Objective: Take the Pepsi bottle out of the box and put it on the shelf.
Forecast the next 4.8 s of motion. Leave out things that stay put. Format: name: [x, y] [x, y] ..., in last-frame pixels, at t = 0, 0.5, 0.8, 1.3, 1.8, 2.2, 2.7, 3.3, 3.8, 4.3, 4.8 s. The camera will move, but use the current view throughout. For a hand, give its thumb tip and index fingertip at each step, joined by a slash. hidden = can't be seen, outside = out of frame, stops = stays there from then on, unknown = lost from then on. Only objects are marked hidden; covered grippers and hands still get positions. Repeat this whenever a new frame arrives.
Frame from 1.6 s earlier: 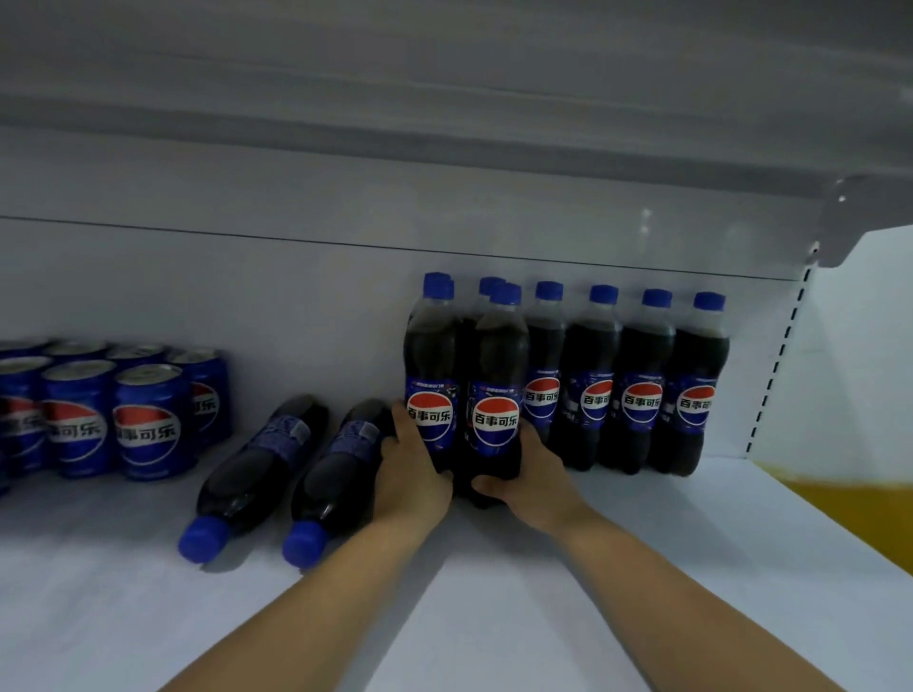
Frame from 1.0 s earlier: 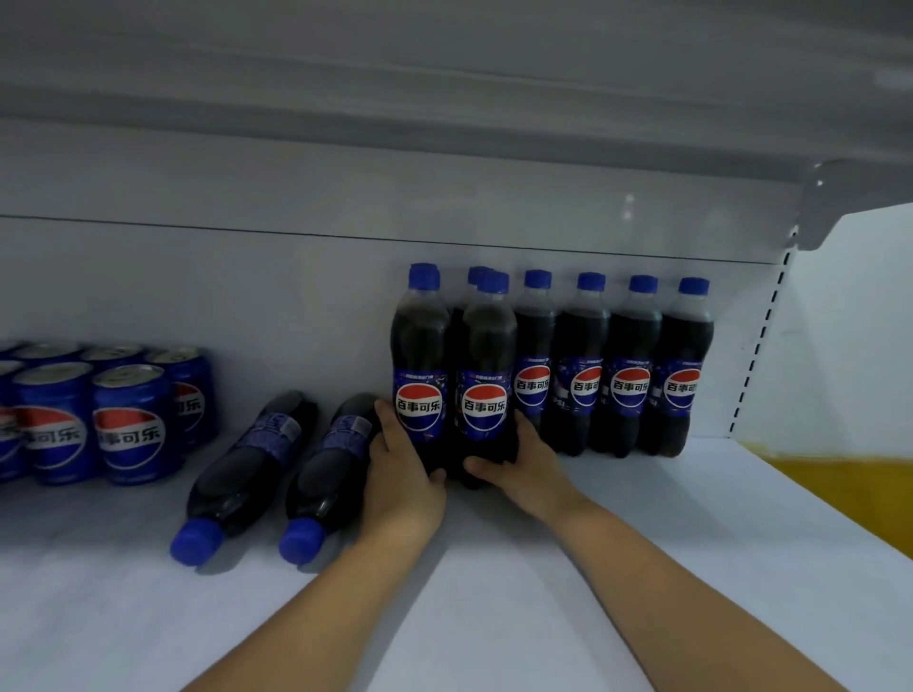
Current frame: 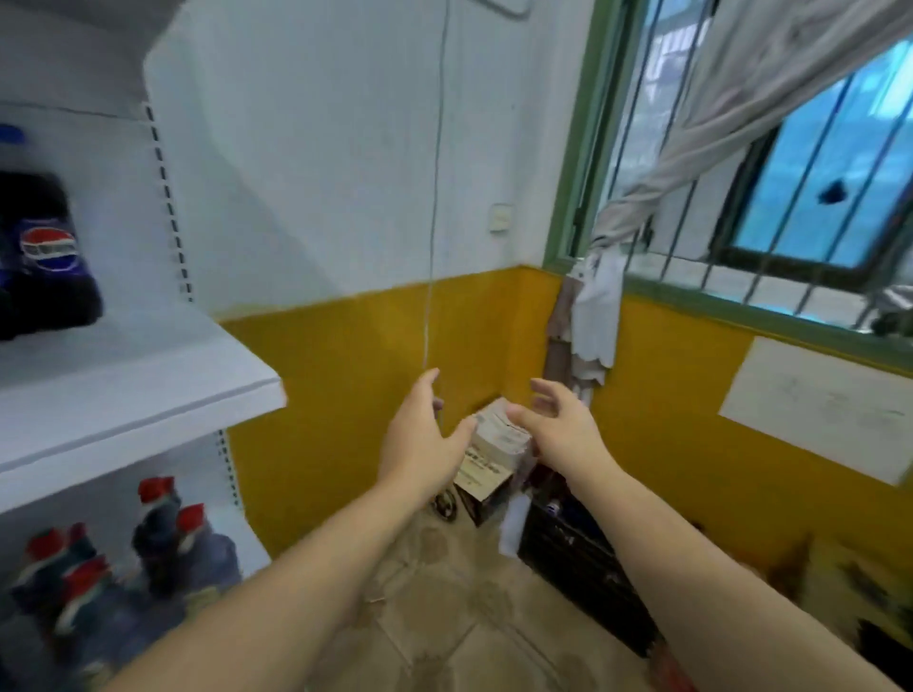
Pepsi bottle: hidden hidden hidden [585, 528] [585, 528] [585, 528] [582, 537] [584, 537] [584, 534] [600, 485] [639, 346]
Pepsi bottle: hidden hidden hidden [598, 547] [598, 547] [598, 547] [595, 552] [603, 551] [604, 548] [633, 506] [673, 374]
left hand: [475, 407]/[434, 359] [664, 403]/[643, 373] [672, 390]/[661, 375] [672, 400]/[662, 394] [606, 477]/[598, 471] [590, 528]/[584, 513] [579, 552]/[577, 524] [584, 557]/[578, 525] [586, 545]/[583, 521] [608, 498]/[595, 478] [645, 357]/[641, 351]
right hand: [503, 398]/[528, 372] [712, 411]/[735, 405] [728, 415]/[748, 415] [712, 427]/[723, 432] [634, 505]/[644, 513] [597, 542]/[616, 540] [583, 558]/[610, 556] [599, 553]/[619, 553] [596, 555]/[618, 544] [619, 507]/[646, 505] [657, 383]/[693, 370]

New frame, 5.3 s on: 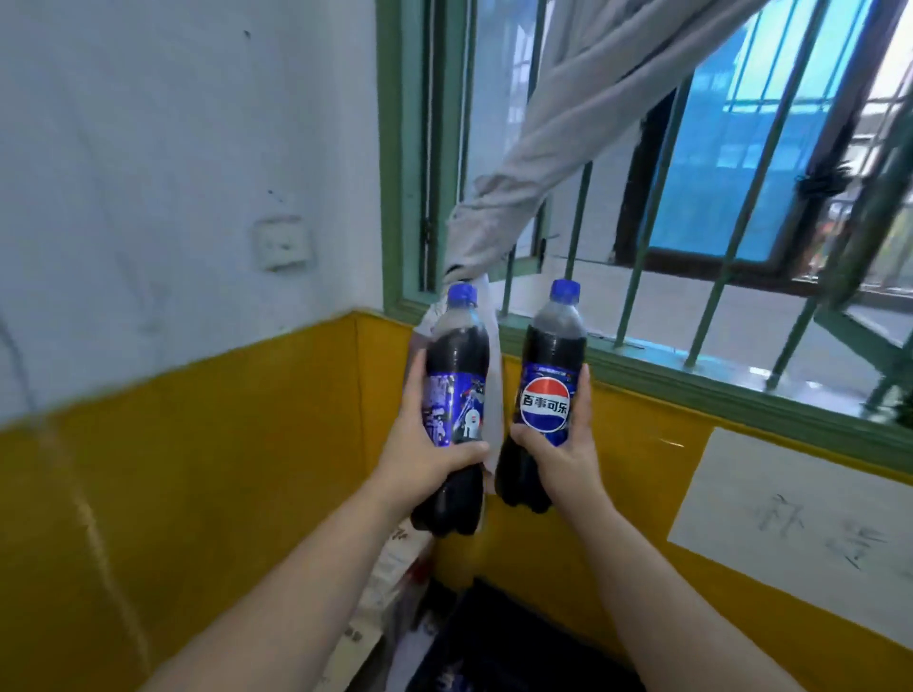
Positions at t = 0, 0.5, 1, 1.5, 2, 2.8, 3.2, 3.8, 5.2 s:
Pepsi bottle: [455, 412] outside hidden hidden hidden hidden hidden hidden hidden
Pepsi bottle: [545, 398] [147, 458] hidden hidden hidden hidden hidden hidden hidden
left hand: [491, 454]/[430, 346] outside unknown
right hand: [512, 430]/[578, 362] [111, 540]/[226, 347] unknown

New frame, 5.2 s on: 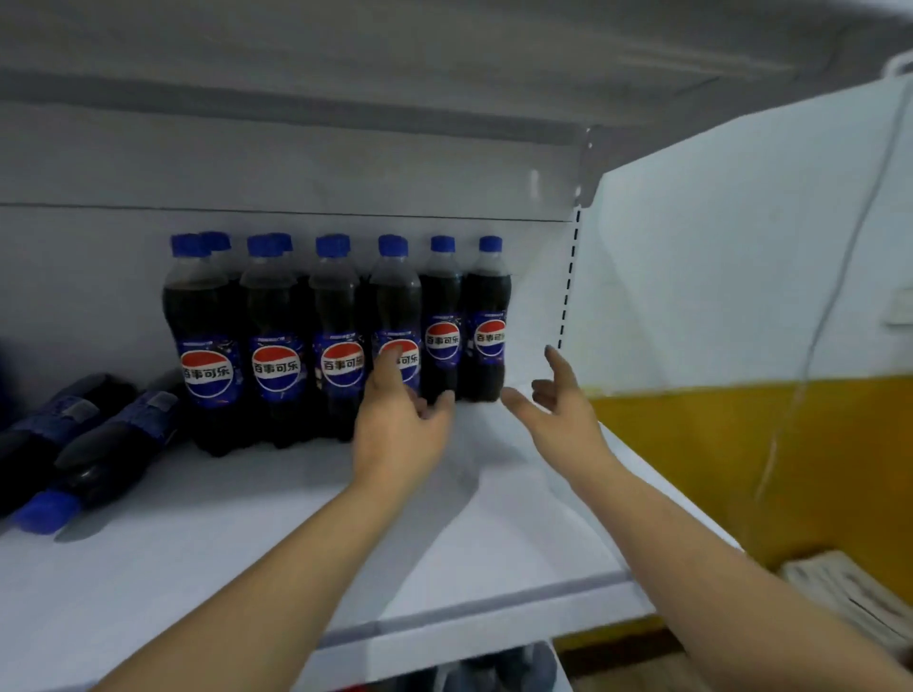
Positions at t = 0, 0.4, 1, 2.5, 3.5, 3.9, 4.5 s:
left hand: [447, 393]/[400, 345] [887, 526]/[808, 444] outside outside outside outside outside
right hand: [501, 388]/[546, 338] outside outside outside outside outside outside

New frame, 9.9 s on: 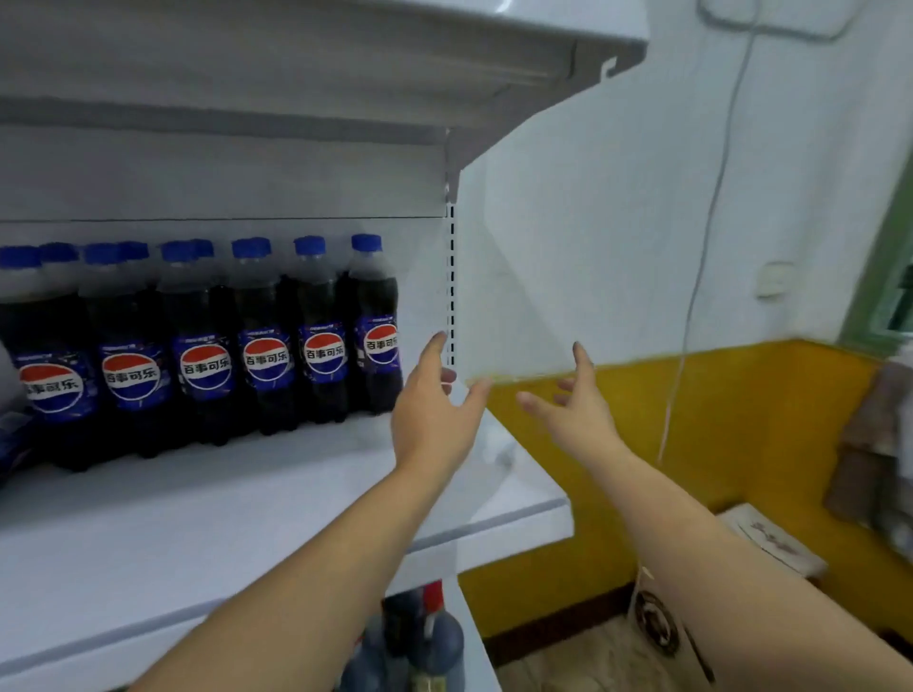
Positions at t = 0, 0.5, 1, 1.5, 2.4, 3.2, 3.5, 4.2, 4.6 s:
left hand: [487, 372]/[443, 324] outside outside outside outside outside outside outside outside
right hand: [514, 393]/[576, 341] outside outside outside outside outside outside outside outside

